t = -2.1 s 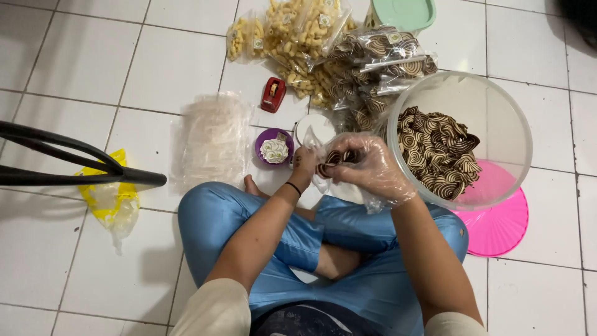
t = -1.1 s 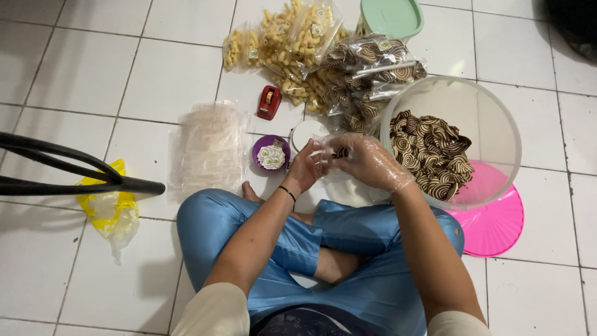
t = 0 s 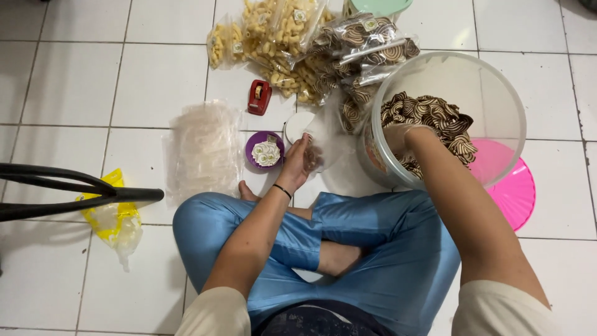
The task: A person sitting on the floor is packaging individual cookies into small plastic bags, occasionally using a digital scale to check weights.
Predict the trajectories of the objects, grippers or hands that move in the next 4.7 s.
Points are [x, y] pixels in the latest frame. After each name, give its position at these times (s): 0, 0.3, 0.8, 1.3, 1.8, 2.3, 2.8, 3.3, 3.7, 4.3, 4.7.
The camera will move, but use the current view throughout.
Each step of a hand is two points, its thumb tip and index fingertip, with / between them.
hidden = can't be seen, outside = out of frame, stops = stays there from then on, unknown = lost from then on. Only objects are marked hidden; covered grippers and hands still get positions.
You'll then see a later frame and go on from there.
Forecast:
small clear plastic cookie bag: [323, 149] [323, 151] [324, 148] [314, 139] [312, 134] [317, 129] [318, 129] [317, 136] [312, 139] [306, 132] [295, 131]
brown spiral cookie: hidden hidden [359, 134] [309, 153] [312, 146] [321, 136] [322, 142] [324, 148] [320, 151] [314, 139] [300, 137]
left hand: [305, 132]/[306, 144] [304, 133]/[305, 145] [302, 133]/[303, 143] [288, 128]/[290, 139] [304, 141]/[299, 129] [315, 146]/[306, 132] [302, 133]/[297, 127] [308, 144]/[305, 136] [300, 130]/[304, 133] [281, 145]/[282, 146] [285, 162]/[290, 153]
right hand: [384, 164]/[387, 154] [402, 159]/[400, 155] [361, 135]/[360, 123] [337, 126]/[348, 119] [322, 141]/[325, 139] [327, 133]/[331, 130] [331, 131]/[334, 129] [329, 126]/[328, 133] [331, 127]/[334, 130] [330, 119]/[327, 119] [327, 149]/[328, 135]

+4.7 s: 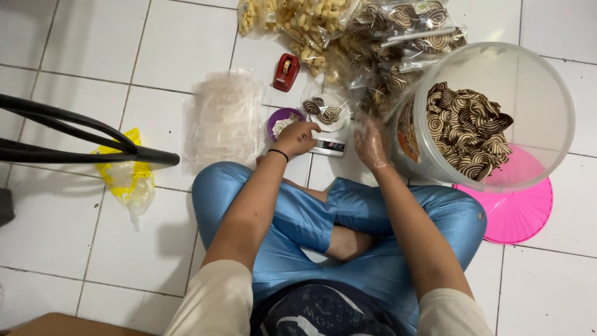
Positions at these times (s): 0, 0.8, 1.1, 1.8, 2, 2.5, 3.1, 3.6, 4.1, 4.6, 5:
small clear plastic cookie bag: [326, 106] [326, 106] [326, 106] [326, 106] [330, 108] [334, 111] [332, 122] [333, 128] [342, 129] [346, 128] [339, 135]
left hand: [313, 140]/[318, 131] [306, 136]/[309, 132] [306, 135]/[309, 132] [309, 123]/[312, 121] [309, 123]/[311, 123] [322, 110]/[323, 129] [310, 109]/[312, 108] [321, 114]/[323, 115] [321, 105]/[323, 114] [322, 110]/[322, 108] [321, 117]/[311, 110]
right hand: [357, 132]/[360, 117] [342, 156]/[337, 132] [343, 155]/[342, 132] [351, 121]/[351, 108] [352, 121]/[351, 112] [350, 122]/[349, 117] [354, 143]/[338, 158] [350, 136]/[351, 133] [359, 137]/[364, 127] [382, 128]/[388, 115] [359, 135]/[359, 136]

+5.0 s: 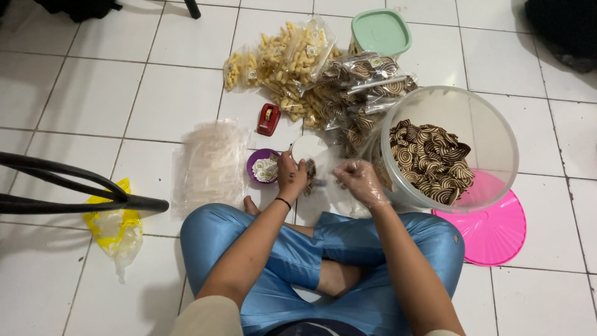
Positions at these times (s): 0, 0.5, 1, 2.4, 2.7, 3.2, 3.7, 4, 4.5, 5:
small clear plastic cookie bag: [317, 174] [329, 190] [333, 181] [315, 170] [314, 169] [313, 168] [312, 168] [311, 167] [309, 161] [316, 171]
brown spiral cookie: hidden hidden hidden hidden hidden [408, 125] [323, 155] hidden hidden hidden
left hand: [301, 158]/[291, 153] [322, 164]/[324, 176] [313, 150]/[320, 153] [299, 149]/[307, 156] [296, 151]/[302, 155] [291, 151]/[300, 153] [293, 150]/[303, 153] [294, 149]/[303, 153] [287, 137]/[284, 145] [317, 157]/[310, 146]
right hand: [335, 172]/[335, 174] [327, 178]/[337, 182] [343, 170]/[340, 166] [385, 160]/[386, 155] [391, 163]/[391, 159] [413, 134]/[409, 131] [328, 161]/[326, 153] [321, 159]/[314, 147] [311, 185]/[339, 158] [337, 157]/[331, 158]

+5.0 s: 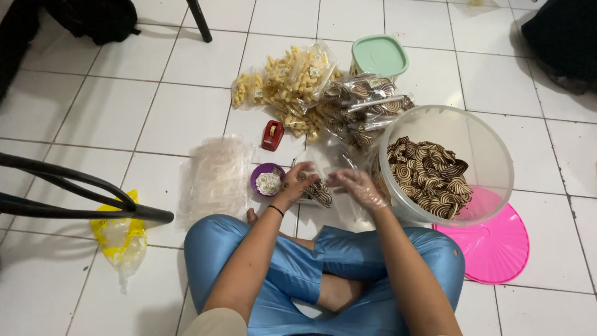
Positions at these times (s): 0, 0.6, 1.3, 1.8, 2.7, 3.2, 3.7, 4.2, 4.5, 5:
small clear plastic cookie bag: [317, 187] [320, 174] [316, 162] [315, 162] [315, 162] [310, 168] [313, 177] [317, 180] [320, 183] [321, 200]
left hand: [318, 173]/[311, 163] [295, 164]/[296, 168] [288, 167]/[291, 168] [290, 168]/[292, 169] [298, 174]/[301, 175] [298, 167]/[296, 180] [304, 165]/[295, 162] [316, 174]/[299, 166] [317, 181]/[305, 169] [317, 192]/[311, 182]
right hand: [337, 174]/[331, 174] [341, 164]/[340, 163] [339, 173]/[343, 166] [349, 180]/[347, 172] [329, 169]/[329, 159] [320, 181]/[319, 170] [324, 196]/[320, 197] [344, 179]/[338, 183] [338, 188]/[337, 189] [328, 197]/[336, 198]

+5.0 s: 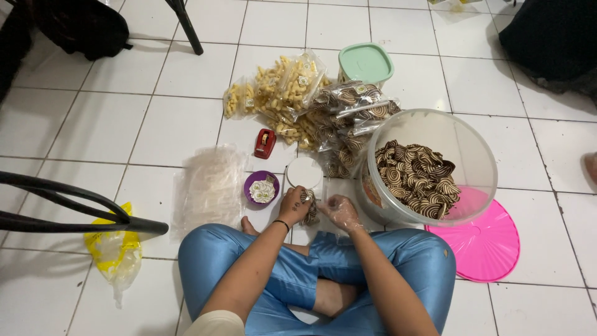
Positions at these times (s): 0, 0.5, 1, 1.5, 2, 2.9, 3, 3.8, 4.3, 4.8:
small clear plastic cookie bag: [312, 208] [317, 217] [315, 214] [325, 200] [318, 195] [308, 195] [309, 195] [326, 202] stops
left hand: [308, 200]/[303, 191] [322, 202]/[321, 209] [311, 194]/[316, 205] [308, 187]/[308, 195] [308, 178]/[314, 184] [293, 178]/[301, 184] [294, 175]/[303, 181] [311, 186]/[319, 192] stops
right hand: [319, 204]/[328, 205] [315, 212]/[322, 215] [324, 198]/[328, 208] [343, 191]/[347, 197] [333, 180]/[342, 190] [377, 192]/[379, 189] [381, 182]/[391, 170] [369, 187]/[370, 184] [376, 205]/[375, 195] [382, 200]/[377, 193]

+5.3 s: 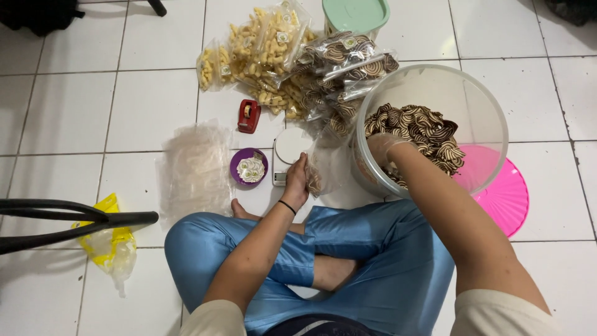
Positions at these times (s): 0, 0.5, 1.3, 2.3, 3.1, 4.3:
small clear plastic cookie bag: [320, 173] [319, 173] [302, 158] [293, 144] stops
left hand: [302, 153]/[311, 158] [301, 155]/[310, 159] [282, 145]/[293, 147] [252, 139]/[241, 142] [285, 164]/[284, 161] [284, 152]/[284, 157]
right hand: [370, 166]/[373, 162] [367, 161]/[371, 157] [315, 144]/[314, 125] [307, 125]/[317, 121] [322, 182]/[319, 177] [302, 144]/[300, 139]

